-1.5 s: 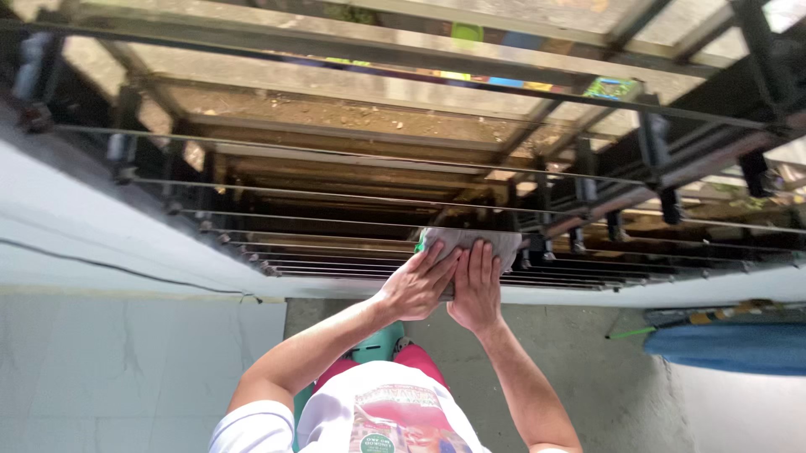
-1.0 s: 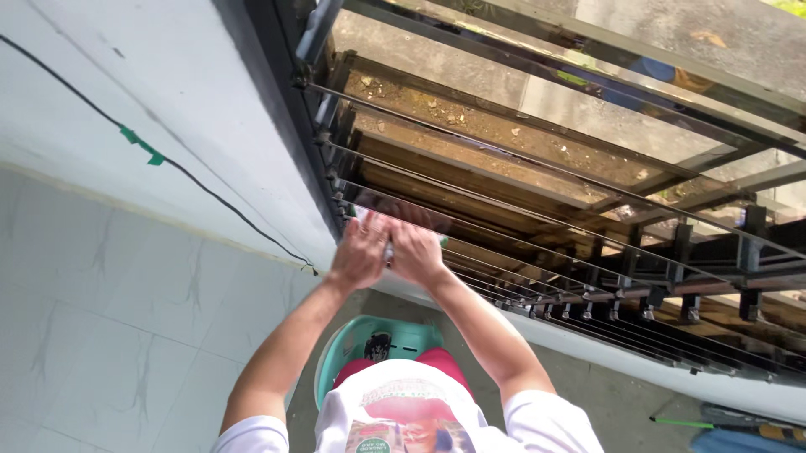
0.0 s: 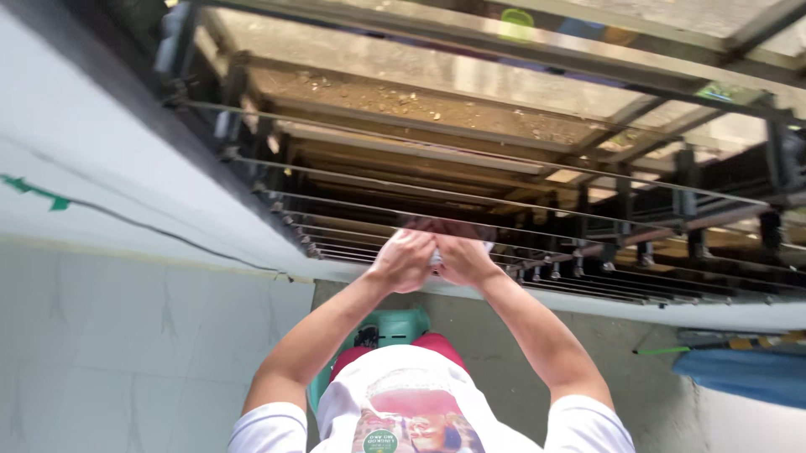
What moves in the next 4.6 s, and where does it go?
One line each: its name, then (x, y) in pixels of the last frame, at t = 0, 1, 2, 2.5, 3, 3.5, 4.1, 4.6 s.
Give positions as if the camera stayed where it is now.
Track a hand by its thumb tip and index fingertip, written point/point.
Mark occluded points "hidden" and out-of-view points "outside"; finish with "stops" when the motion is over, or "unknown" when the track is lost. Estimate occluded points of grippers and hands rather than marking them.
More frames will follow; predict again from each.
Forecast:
gray and green cleaning pad: (443, 247) (518, 261) (471, 256) (421, 245) (354, 233) (513, 259) (325, 231) (488, 254)
left hand: (431, 267)/(429, 248) (522, 294)/(522, 259) (471, 282)/(469, 253) (412, 273)/(415, 242) (360, 256)/(354, 229) (512, 285)/(513, 254) (313, 248)/(307, 224) (486, 274)/(475, 258)
right hand: (437, 265)/(429, 235) (525, 276)/(520, 248) (476, 273)/(473, 242) (425, 262)/(413, 231) (367, 250)/(346, 218) (513, 271)/(513, 243) (317, 247)/(288, 211) (490, 265)/(481, 239)

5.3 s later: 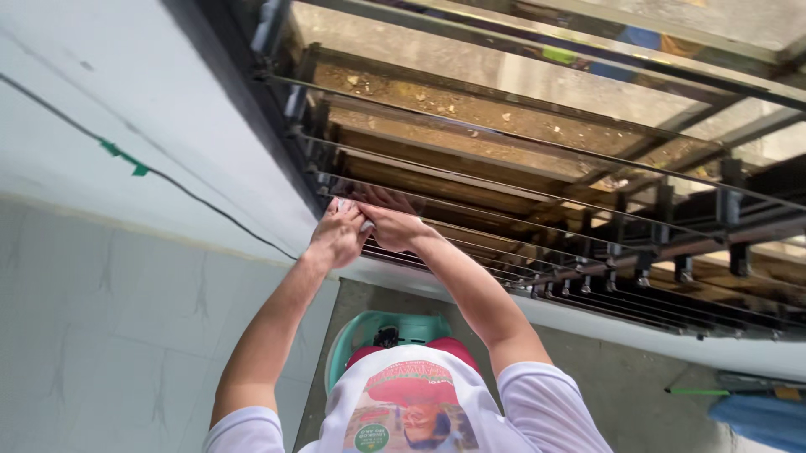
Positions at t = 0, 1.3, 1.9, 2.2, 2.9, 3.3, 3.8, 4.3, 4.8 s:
gray and green cleaning pad: (368, 218) (367, 221) (529, 261) (534, 263) (394, 227) (554, 268) (387, 225) (446, 237) (512, 254)
left hand: (371, 228)/(365, 213) (361, 240)/(355, 216) (525, 287)/(519, 266) (520, 284)/(520, 265) (392, 248)/(386, 222) (549, 295)/(547, 270) (383, 246)/(377, 224) (442, 260)/(433, 242) (497, 272)/(494, 259)
right hand: (377, 226)/(355, 197) (364, 240)/(346, 203) (528, 282)/(526, 245) (526, 277)/(524, 247) (398, 241)/(378, 207) (552, 288)/(549, 254) (387, 242)/(368, 207) (451, 254)/(433, 221) (509, 266)/(500, 240)

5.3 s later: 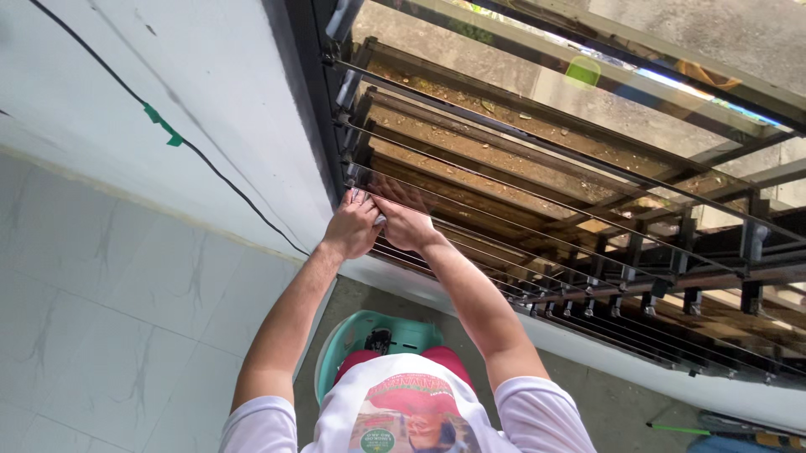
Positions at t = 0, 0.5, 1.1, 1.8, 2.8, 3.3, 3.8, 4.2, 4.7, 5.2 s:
gray and green cleaning pad: (384, 211) (556, 281) (387, 218) (560, 282) (434, 235) (579, 300) (448, 225) (564, 269) (401, 194) (411, 198)
left hand: (380, 226)/(377, 205) (551, 307)/(549, 287) (376, 243)/(379, 213) (547, 311)/(547, 285) (430, 256)/(427, 232) (562, 330)/(569, 309) (335, 214)/(336, 200) (338, 178)/(344, 178) (345, 179)/(349, 176) (347, 181)/(351, 178)
right hand: (386, 222)/(370, 187) (553, 298)/(555, 266) (380, 238)/(369, 201) (553, 304)/(551, 267) (437, 251)/(422, 216) (567, 324)/(585, 303) (414, 223)/(421, 193) (519, 235)/(519, 248) (370, 187)/(370, 165) (375, 179)/(381, 167)

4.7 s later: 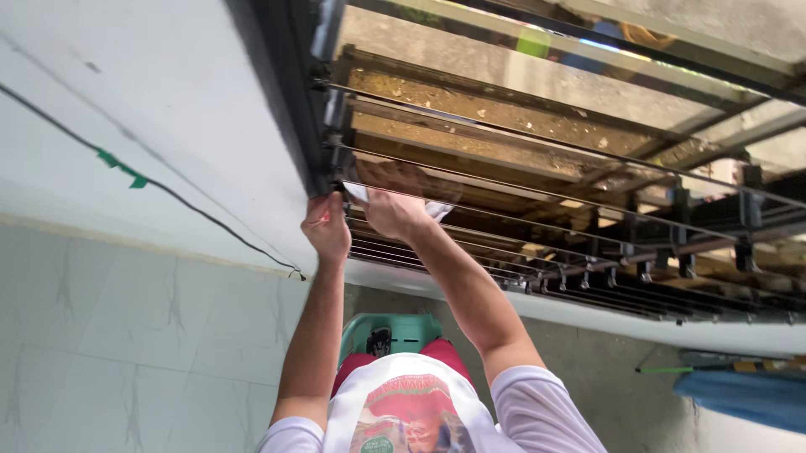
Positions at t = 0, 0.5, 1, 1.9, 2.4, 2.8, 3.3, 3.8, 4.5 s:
gray and green cleaning pad: (398, 204) (408, 207) (491, 228) (404, 202) (541, 242) (497, 231) (581, 258) (486, 201) (393, 181)
left hand: (336, 196)/(338, 191) (338, 198)/(341, 193) (335, 195)/(339, 191) (340, 195)/(342, 190) (335, 195)/(337, 191) (329, 195)/(330, 192) (318, 211)/(317, 199) (326, 177)/(330, 173) (333, 179)/(336, 171)
right hand: (365, 201)/(361, 178) (369, 193)/(372, 178) (456, 225)/(456, 219) (358, 191)/(361, 191) (460, 219)/(461, 200) (462, 229)/(460, 221) (536, 278)/(570, 250) (451, 197)/(452, 205) (347, 186)/(346, 162)

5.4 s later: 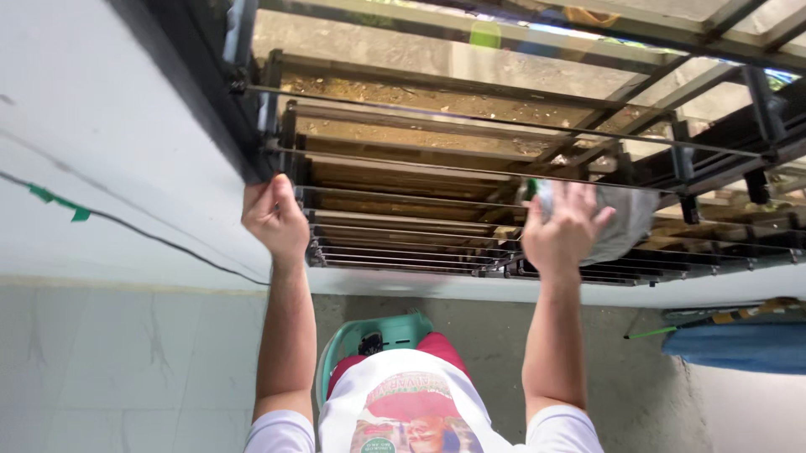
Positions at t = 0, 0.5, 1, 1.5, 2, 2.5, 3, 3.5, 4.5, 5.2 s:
gray and green cleaning pad: (592, 218) (391, 225) (535, 245) (414, 235) (431, 236) (375, 231) (351, 226) (448, 234) (535, 256) (525, 262)
left hand: (279, 179)/(281, 172) (275, 223)/(276, 212) (301, 216)/(303, 218) (300, 220)/(299, 218) (301, 218)/(301, 215) (303, 220)/(303, 215) (304, 222)/(306, 220) (305, 218)/(307, 217) (297, 231)/(302, 229) (311, 234)/(308, 230)
right hand: (536, 194)/(551, 179) (373, 246)/(352, 225) (509, 244)/(512, 231) (385, 230)/(393, 240) (403, 242)/(408, 227) (363, 253)/(346, 219) (322, 228)/(323, 224) (404, 229)/(411, 234) (503, 259)/(539, 244) (487, 242)/(494, 238)

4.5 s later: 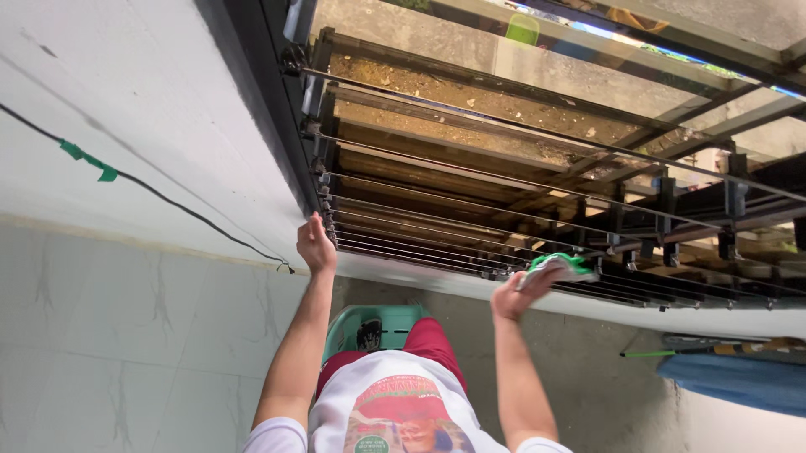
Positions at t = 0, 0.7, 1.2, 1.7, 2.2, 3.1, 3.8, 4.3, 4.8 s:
gray and green cleaning pad: (557, 269) (543, 273) (368, 235) (496, 258) (369, 233) (502, 300) (365, 232) (488, 261) (412, 231)
right hand: (523, 267)/(563, 258) (507, 247)/(514, 244) (339, 249)/(329, 214) (456, 235)/(468, 229) (339, 234)/(342, 223) (543, 288)/(521, 286) (340, 241)/(340, 217) (450, 245)/(463, 239) (392, 235)/(385, 228)

